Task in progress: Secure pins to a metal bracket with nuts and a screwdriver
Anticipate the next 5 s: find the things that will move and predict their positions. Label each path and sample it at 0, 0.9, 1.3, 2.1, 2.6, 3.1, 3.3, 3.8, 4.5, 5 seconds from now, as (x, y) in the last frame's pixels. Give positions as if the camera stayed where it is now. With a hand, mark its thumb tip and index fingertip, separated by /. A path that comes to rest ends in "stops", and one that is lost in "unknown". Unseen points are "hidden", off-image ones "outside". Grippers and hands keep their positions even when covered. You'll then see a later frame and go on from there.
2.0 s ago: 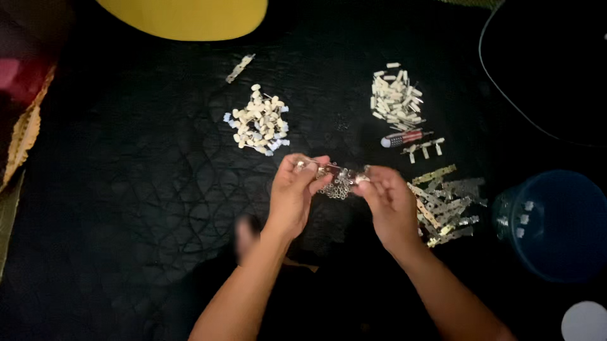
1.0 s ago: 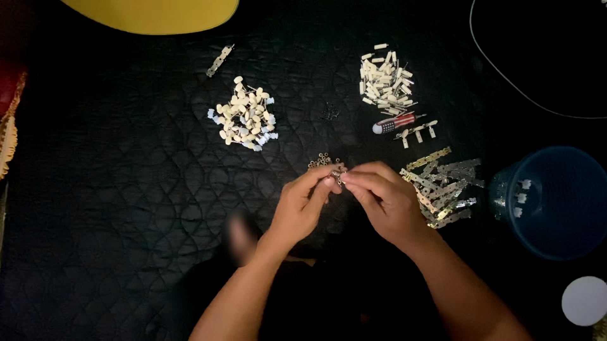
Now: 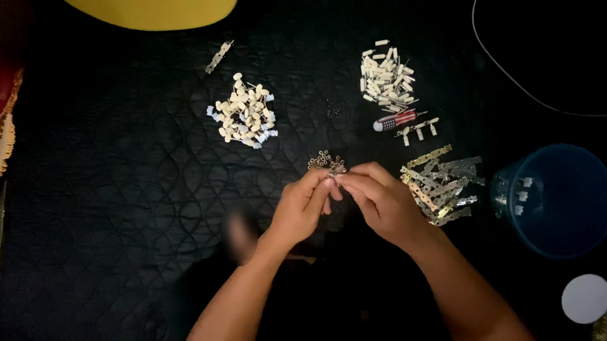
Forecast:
perforated metal bracket: (332, 176) (326, 183) (331, 184) (325, 199) (328, 183) (167, 155) (147, 161) (121, 170) (141, 156) (321, 150)
pin with cream oval knob: (340, 178) (335, 189) (347, 186) (336, 202) (338, 190) (296, 166) (266, 147) stops
pin with pale blue knob: (269, 98) (269, 98) (269, 98) (269, 98) (269, 98) (269, 98) (269, 98) (270, 91) (287, 92) (364, 174)
left hand: (329, 182)/(340, 180) (319, 176)/(327, 193) (328, 185)/(337, 187) (327, 205)/(328, 203) (325, 189)/(331, 197) (145, 150)/(170, 143) (119, 161)/(145, 151) (96, 175)/(121, 161) (122, 161)/(140, 146) (305, 157)/(322, 153)
right hand: (347, 186)/(335, 176) (335, 198)/(336, 181) (350, 187)/(343, 181) (336, 200)/(332, 198) (342, 195)/(340, 187) (299, 164)/(299, 159) (275, 136)/(275, 133) (278, 105)/(277, 103) (288, 99)/(281, 93) (362, 179)/(367, 165)

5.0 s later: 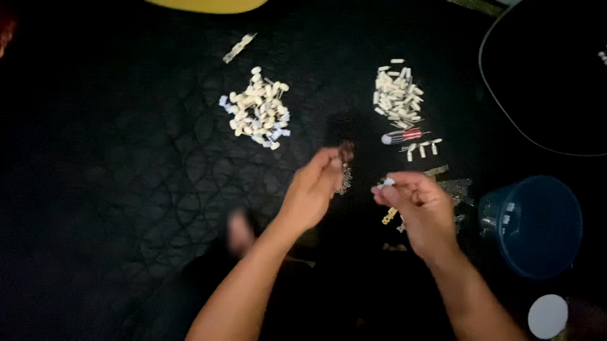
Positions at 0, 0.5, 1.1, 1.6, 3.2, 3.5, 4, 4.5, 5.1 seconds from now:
perforated metal bracket: (345, 154) (368, 184) (361, 195) (358, 196) (267, 113) (342, 148) (366, 191) (357, 204) (364, 205)
pin with pale blue knob: (386, 183) (379, 188) (370, 195) (364, 198) (288, 89) stops
pin with cream oval knob: hidden hidden hidden hidden hidden (381, 182) (374, 196) (369, 207) (369, 210)
left hand: (330, 159)/(345, 157) (359, 186)/(372, 187) (359, 197)/(361, 197) (366, 200)/(356, 202) (262, 127)/(284, 119) (327, 156)/(343, 155) (362, 191)/(370, 199) (353, 202)/(356, 213) (359, 201)/(364, 216)
right hand: (383, 187)/(387, 174) (380, 193)/(378, 183) (371, 201)/(369, 192) (366, 204)/(364, 197) (294, 146)/(300, 135) (377, 188)/(382, 171) (378, 199)/(374, 191) (372, 212)/(366, 211) (371, 213)/(366, 212)

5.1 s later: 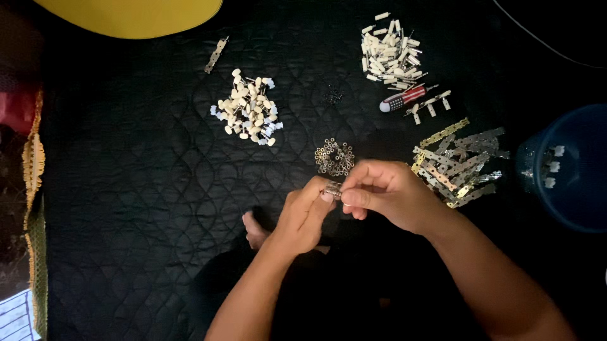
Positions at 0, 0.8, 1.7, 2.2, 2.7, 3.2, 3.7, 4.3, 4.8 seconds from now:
perforated metal bracket: (333, 189) (329, 180) (320, 178) (320, 162) (314, 167) (243, 134) (232, 123) (204, 138) (211, 136)
pin with cream oval knob: (342, 194) (337, 186) (327, 187) (337, 167) (326, 174) (259, 132) (246, 121) (205, 122) (213, 122)
left hand: (325, 187)/(337, 201) (323, 183)/(336, 200) (318, 178)/(325, 203) (315, 178)/(332, 182) (310, 168)/(316, 188) (244, 133)/(262, 149) (228, 128)/(246, 134) (194, 134)/(216, 130) (200, 134)/(223, 130)
right hand: (344, 197)/(341, 196) (338, 192)/(334, 186) (328, 198)/(325, 186) (340, 179)/(341, 156) (349, 164)/(345, 156) (347, 153)/(345, 139) (336, 109)/(337, 102) (345, 122)/(346, 115) (432, 104)/(427, 94)

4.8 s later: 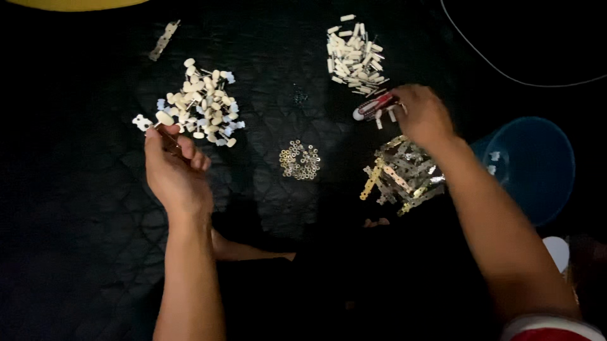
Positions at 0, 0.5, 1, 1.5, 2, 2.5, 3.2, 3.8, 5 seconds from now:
perforated metal bracket: (162, 135) (169, 132) (177, 137) (177, 136) (175, 135) (173, 134) (168, 134) stops
pin with cream oval knob: (164, 118) (175, 118) (181, 116) (182, 116) (181, 117) (180, 116) (174, 117) stops
left hand: (148, 133)/(176, 129) (156, 132)/(183, 128) (146, 133)/(187, 128) (149, 133)/(192, 129) (144, 134)/(191, 127) (144, 135)/(190, 125) (138, 136)/(185, 125) stops
right hand: (394, 109)/(389, 98) (378, 121)/(379, 112) stops

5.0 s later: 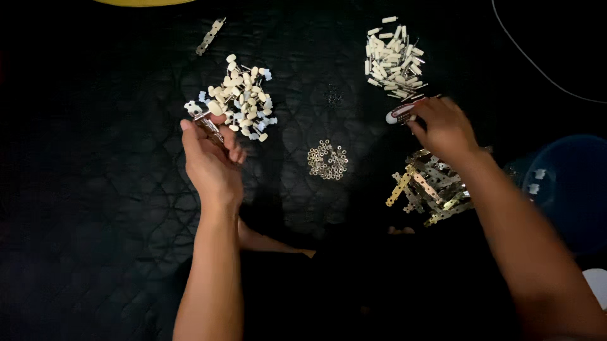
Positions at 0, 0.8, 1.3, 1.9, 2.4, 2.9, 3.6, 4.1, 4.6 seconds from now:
perforated metal bracket: (208, 124) (208, 123) (204, 123) (162, 130) (157, 133) (158, 127) (182, 125) stops
pin with cream oval knob: (214, 108) (214, 107) (210, 108) (163, 107) (155, 111) (158, 107) (187, 107) (197, 108) (192, 107)
left hand: (181, 124)/(225, 118) (183, 124)/(225, 117) (177, 126)/(220, 117) (131, 133)/(183, 116) (122, 135)/(173, 118) (126, 132)/(178, 114) (152, 129)/(201, 117) (164, 125)/(208, 115) (160, 127)/(204, 115)
right hand: (411, 123)/(413, 115) (437, 110)/(435, 106) (428, 113)/(429, 112) (356, 139)/(361, 114) (262, 142)/(278, 104) (247, 145)/(262, 97) (403, 128)/(399, 112) (417, 128)/(415, 106) (426, 113)/(427, 94)

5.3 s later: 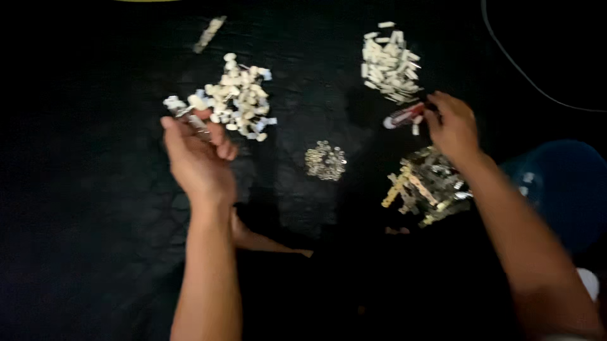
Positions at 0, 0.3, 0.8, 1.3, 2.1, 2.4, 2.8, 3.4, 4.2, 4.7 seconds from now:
perforated metal bracket: (190, 118) (193, 119) (192, 120) (192, 120) (205, 123) (219, 121) (286, 130) (331, 168) stops
pin with cream oval knob: (197, 101) (198, 100) (198, 101) (198, 102) (209, 102) (229, 104) (304, 139) (341, 186) stops
white cylindrical pin: hidden hidden hidden hidden hidden hidden (386, 112) (346, 161) (339, 158) (335, 160)
left hand: (160, 122)/(207, 112) (164, 119)/(210, 113) (161, 120)/(210, 111) (162, 122)/(210, 109) (169, 118)/(217, 113) (193, 114)/(235, 116) (276, 133)/(296, 148) (327, 170)/(330, 191) (329, 172)/(349, 161) (327, 175)/(343, 156)
right hand: (428, 112)/(430, 99) (426, 112)/(428, 96) (428, 114)/(430, 100) (420, 116)/(422, 103) (388, 93)/(391, 92) (385, 91)/(390, 92) (396, 117)/(397, 106) (353, 163)/(349, 152) (347, 159)/(343, 153) (340, 160)/(336, 151)

